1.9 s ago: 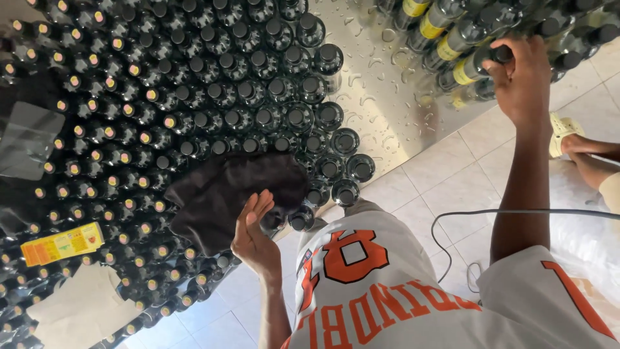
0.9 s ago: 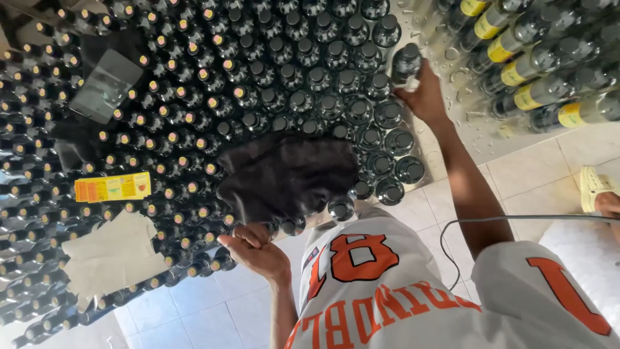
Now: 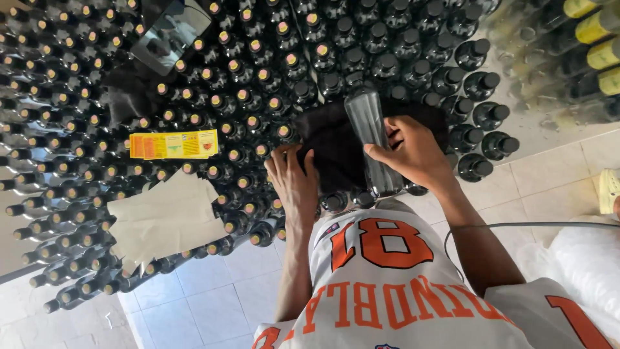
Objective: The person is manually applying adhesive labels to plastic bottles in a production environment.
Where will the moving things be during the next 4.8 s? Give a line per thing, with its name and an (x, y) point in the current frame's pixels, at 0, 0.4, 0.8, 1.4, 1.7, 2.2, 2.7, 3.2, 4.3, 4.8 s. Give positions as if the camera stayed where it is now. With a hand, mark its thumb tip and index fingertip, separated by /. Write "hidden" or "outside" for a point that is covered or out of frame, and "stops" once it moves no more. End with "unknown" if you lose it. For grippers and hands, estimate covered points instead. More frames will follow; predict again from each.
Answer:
black cloth: (349, 147) (347, 145) (368, 144) (358, 142) (358, 136) (365, 145) stops
yellow adhesive label: hidden hidden hidden hidden hidden hidden (175, 148) (282, 125) (389, 153) (428, 159)
white label backing paper: hidden hidden hidden hidden hidden hidden hidden (282, 125) (389, 153) (429, 194)
left hand: (312, 151)/(300, 149) (306, 144)/(309, 149) (328, 144)/(329, 145) (309, 141)/(316, 130) (345, 131)/(353, 125) (284, 157)/(281, 148) (216, 153)/(211, 143) (273, 152)/(265, 148) (349, 148)/(331, 136) (407, 178)/(396, 172)
right hand: (369, 149)/(384, 125) (368, 148)/(386, 119) (424, 115)/(432, 115) (397, 110)/(383, 99) (374, 149)/(368, 124) (443, 115)/(441, 106) (477, 104)/(474, 101) (425, 130)/(428, 120) (448, 172)/(447, 166) (465, 154)/(469, 146)

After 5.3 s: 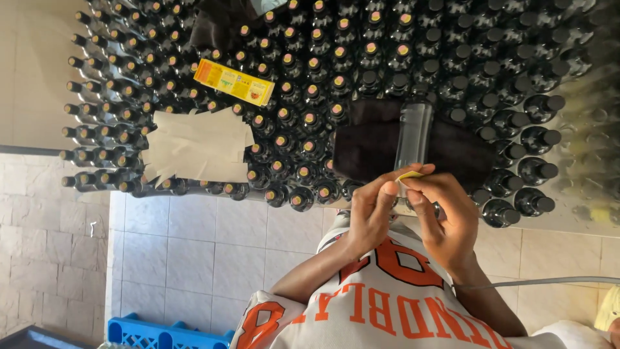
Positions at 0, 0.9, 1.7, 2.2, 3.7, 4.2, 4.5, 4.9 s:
yellow adhesive label: (409, 176) (483, 148) (405, 155) (420, 168) (421, 143) stops
white label backing paper: (317, 168) (175, 136) hidden hidden hidden hidden hidden hidden
left hand: (398, 184)/(420, 165) (136, 146)/(125, 142) (368, 157)/(371, 149) (393, 159)/(394, 158) (400, 138)/(396, 132) stops
right hand: (414, 191)/(406, 182) (496, 174)/(501, 172) (377, 201)/(379, 177) (436, 177)/(436, 180) (430, 144)/(433, 140) stops

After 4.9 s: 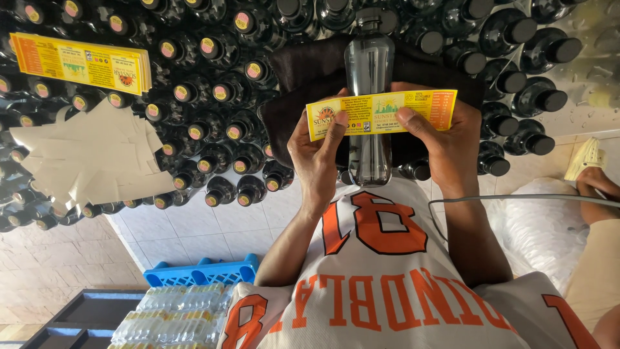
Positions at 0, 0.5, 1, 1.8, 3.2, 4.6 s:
clear plastic bottle with black cap: (369, 105) (369, 105) (379, 114) (506, 86) (366, 149) (388, 123)
yellow adhesive label: (381, 113) (381, 113) (392, 123) (451, 138) (397, 189) (407, 149)
left hand: (350, 114)/(344, 104) (350, 116)/(343, 105) (350, 124)/(344, 108) (369, 184)/(334, 139) (306, 145)/(366, 95) (418, 166)/(349, 75)
right hand: (393, 111)/(397, 96) (387, 109)/(397, 101) (404, 120)/(418, 111) (387, 167)/(421, 106) (348, 178)/(444, 104) (384, 172)/(483, 115)

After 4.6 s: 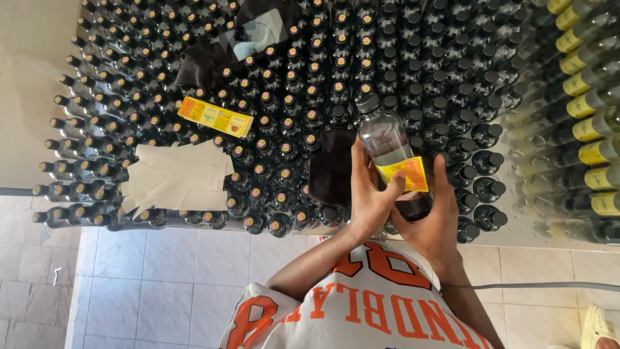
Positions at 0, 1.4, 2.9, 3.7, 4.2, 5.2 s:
clear plastic bottle with black cap: (392, 157) (394, 163) (510, 211) outside outside outside
yellow adhesive label: (403, 175) (405, 173) (467, 214) outside (616, 227) (619, 221)
left hand: (409, 177)/(374, 129) (419, 179)/(389, 147) (466, 234)/(476, 192) (478, 214)/(479, 187) (459, 195)/(460, 179) (422, 199)/(419, 182)
right hand: (388, 204)/(443, 157) (402, 196)/(444, 172) (548, 215)/(555, 187) outside outside (490, 120)/(521, 91)

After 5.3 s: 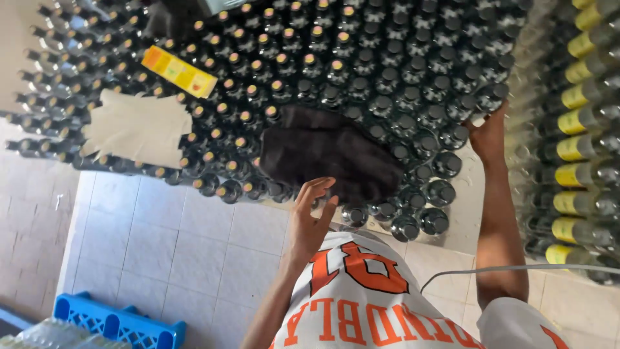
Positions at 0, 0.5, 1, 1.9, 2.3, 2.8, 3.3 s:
clear plastic bottle with black cap: (489, 100) (523, 126) (420, 151) (323, 156) (323, 157) stops
left hand: (335, 199)/(335, 181) (316, 188)/(316, 171) (305, 178)/(309, 162) (300, 179)/(304, 157) (305, 180)/(311, 159) (291, 160)/(293, 143) (290, 129)/(292, 123)
right hand: (459, 115)/(495, 90) (507, 127)/(538, 121) (426, 154)/(438, 151) (323, 149)/(352, 136) (330, 152)/(350, 138) (366, 157)/(382, 157) (365, 146)/(377, 156)

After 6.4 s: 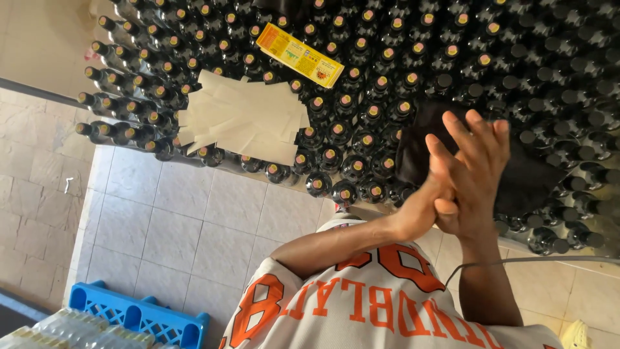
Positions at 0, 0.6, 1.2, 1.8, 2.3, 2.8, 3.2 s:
yellow adhesive label: (299, 55) (299, 55) (301, 54) (310, 57) (306, 63) (588, 174) outside
left hand: (435, 159)/(486, 155) (316, 97)/(318, 63) (313, 85)/(316, 73) (314, 81)/(314, 77) (301, 70)/(303, 67) (499, 171)/(498, 159) (515, 179)/(515, 168)
right hand: (449, 209)/(433, 137) (591, 191)/(551, 196) (595, 214)/(562, 201) (615, 198)/(577, 193) (596, 188)/(580, 181) (509, 175)/(547, 150) (517, 182)/(539, 166)

